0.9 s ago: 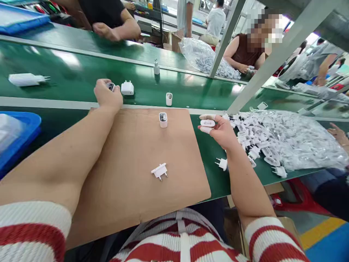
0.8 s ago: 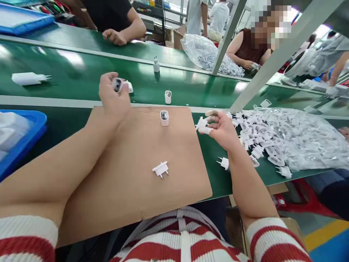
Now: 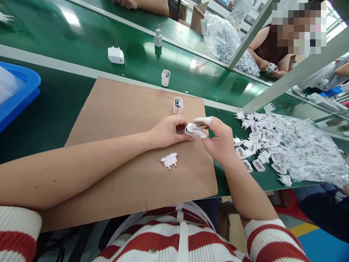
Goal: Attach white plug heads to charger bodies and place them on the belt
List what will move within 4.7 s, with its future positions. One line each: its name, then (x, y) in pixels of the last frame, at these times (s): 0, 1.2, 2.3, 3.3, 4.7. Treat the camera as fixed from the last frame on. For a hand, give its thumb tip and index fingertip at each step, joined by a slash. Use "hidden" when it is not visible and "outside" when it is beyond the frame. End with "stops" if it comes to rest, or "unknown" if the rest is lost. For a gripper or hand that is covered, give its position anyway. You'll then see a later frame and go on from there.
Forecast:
white charger body: (189, 130) (162, 67) (138, 65) stops
white charger body: (166, 78) hidden (190, 128) (186, 131) (189, 119)
white two-pin plug head: (193, 128) (161, 60) (135, 54) stops
white two-pin plug head: hidden hidden (209, 130) (191, 128) (190, 114)
left hand: (195, 139)/(189, 133) (167, 74)/(157, 67) (198, 136)/(193, 126) (193, 138)/(192, 132) (190, 124)/(186, 115)
right hand: (200, 130)/(194, 122) (235, 127)/(237, 122) (203, 138)/(207, 121) (197, 130)/(194, 127) (219, 118)/(222, 105)

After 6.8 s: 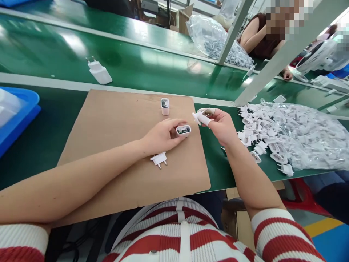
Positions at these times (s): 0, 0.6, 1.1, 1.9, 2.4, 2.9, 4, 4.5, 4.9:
white charger body: (165, 106) (165, 106) (165, 106) (165, 106) (184, 115) (197, 120) (181, 124) (177, 126) (177, 129)
white charger body: (184, 130) (167, 130) (168, 133) (141, 76) (48, 72) stops
white two-pin plug head: (198, 117) (167, 127) (166, 131) (138, 69) outside stops
white two-pin plug head: hidden hidden hidden (219, 115) hidden (182, 115) (157, 124) (157, 126) (161, 131)
left hand: (187, 137)/(187, 127) (187, 139)/(183, 137) (188, 139)/(181, 137) (153, 84)/(139, 70) (179, 124)/(177, 114) (192, 125)/(189, 107) (189, 132)/(183, 130) stops
right hand: (198, 117)/(198, 114) (192, 130)/(185, 130) (190, 131)/(183, 124) (217, 120)/(214, 115) (201, 117)/(199, 116) (203, 112)/(205, 110) (196, 123)/(186, 116) (198, 125)/(185, 120) (199, 124)/(188, 122)

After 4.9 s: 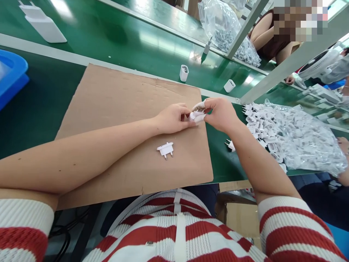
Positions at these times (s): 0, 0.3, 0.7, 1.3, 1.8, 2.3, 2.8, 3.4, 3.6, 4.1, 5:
white charger body: (194, 118) (195, 115) (159, 64) (123, 51) (60, 28) stops
white charger body: (184, 73) (184, 73) (184, 73) (184, 73) (189, 107) (188, 113) (178, 111) (180, 110) (184, 114) (192, 121) (184, 116)
white two-pin plug head: (198, 115) (200, 110) (154, 52) (112, 36) (47, 12) stops
white two-pin plug head: hidden hidden hidden (237, 116) (223, 107) (196, 97) (161, 98) (178, 105) (186, 110) (198, 121) (186, 114)
left hand: (196, 125)/(189, 123) (198, 122)/(188, 123) (164, 80)/(160, 81) (173, 62)/(151, 63) (187, 115)/(187, 109) (192, 124)/(188, 119) (191, 123)/(186, 121) (191, 122)/(185, 122) (192, 123)/(183, 122) (193, 123)/(182, 123) (192, 124)/(186, 122)
right hand: (207, 117)/(197, 114) (205, 115)/(193, 112) (229, 141)/(239, 123) (226, 122)/(225, 118) (202, 121)/(205, 109) (205, 114)/(202, 103) (196, 114)/(191, 107) (198, 115)/(192, 111) stops

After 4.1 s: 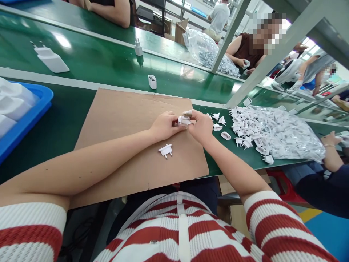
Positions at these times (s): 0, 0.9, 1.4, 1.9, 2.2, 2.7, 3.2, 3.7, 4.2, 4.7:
white charger body: (183, 121) (177, 118) (177, 117) (179, 118) (178, 106) (61, 59) stops
white charger body: (152, 82) (152, 82) (152, 82) (152, 82) (152, 82) (119, 63) (80, 41) (177, 122) stops
white two-pin plug head: (185, 119) (176, 114) (174, 111) (178, 111) (178, 101) (132, 61) stops
white two-pin plug head: hidden hidden hidden hidden hidden (207, 116) (202, 113) (191, 124) (188, 115) (179, 121)
left hand: (186, 127)/(177, 128) (186, 128)/(181, 127) (185, 127)/(179, 128) (185, 127)/(176, 128) (179, 115)/(177, 108) (131, 69)/(107, 57) (98, 54)/(81, 35) (182, 135)/(176, 109) (181, 132)/(178, 121) (183, 130)/(175, 128)
right hand: (191, 122)/(184, 117) (192, 121)/(183, 117) (192, 120)/(185, 119) (192, 122)/(184, 119) (195, 118)/(192, 105) (209, 123)/(206, 115) (200, 118)/(198, 111) (189, 126)/(186, 117) (188, 118)/(187, 112) (186, 122)/(181, 123)

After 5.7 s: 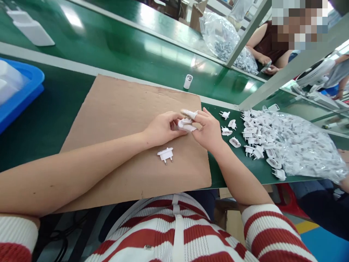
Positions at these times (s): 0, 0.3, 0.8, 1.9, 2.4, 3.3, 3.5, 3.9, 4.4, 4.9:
white charger body: (183, 126) (168, 81) (86, 63) stops
white charger body: (188, 82) (188, 82) (188, 82) (183, 120) (179, 119) (177, 119) (173, 119) (180, 122) (181, 122) (173, 121)
white two-pin plug head: (186, 123) (164, 75) (144, 60) stops
white two-pin plug head: hidden (231, 116) (233, 104) (184, 115) (177, 115) (175, 116) (172, 117) (181, 120) (180, 120) (170, 119)
left hand: (190, 133)/(183, 127) (172, 91)/(164, 85) (181, 77)/(167, 66) (193, 130)/(191, 127) (192, 130)/(189, 128) (192, 131)/(187, 130) (191, 130)/(186, 130) (192, 130)/(185, 130) (191, 131)/(186, 130) (191, 131)/(184, 131)
right hand: (191, 126)/(184, 116) (222, 117)/(221, 106) (214, 113)/(211, 105) (196, 124)/(191, 118) (196, 123)/(191, 119) stops

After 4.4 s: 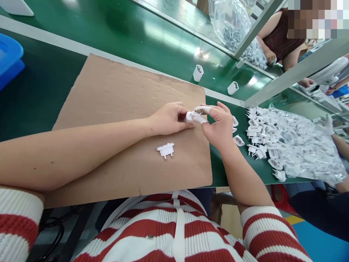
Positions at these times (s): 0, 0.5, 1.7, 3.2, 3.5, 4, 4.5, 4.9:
white charger body: (190, 117) (187, 116) (144, 44) outside stops
white charger body: (198, 73) (198, 73) (198, 73) (186, 109) (185, 111) (185, 111) (184, 109) (183, 112)
white charger body: (233, 88) (233, 88) (233, 88) (233, 88) (233, 88) (169, 65) (169, 98) (169, 98)
white two-pin plug head: (194, 116) (181, 113) (142, 34) outside outside outside outside hidden
white two-pin plug head: hidden hidden (230, 127) (202, 135) (205, 115) (204, 112) (192, 107) (186, 108)
left hand: (195, 126)/(189, 125) (194, 126)/(186, 126) (152, 62)/(143, 50) (189, 119)/(187, 111) (180, 97)/(182, 80) (173, 75)/(170, 60) (187, 117)/(182, 107) (186, 117)/(182, 114)
right hand: (202, 119)/(195, 114) (202, 119)/(195, 115) (233, 132)/(230, 123) (206, 141)/(200, 130) (207, 116)/(203, 107) (206, 117)/(203, 107) (200, 109)/(193, 101) (196, 110)/(185, 102)

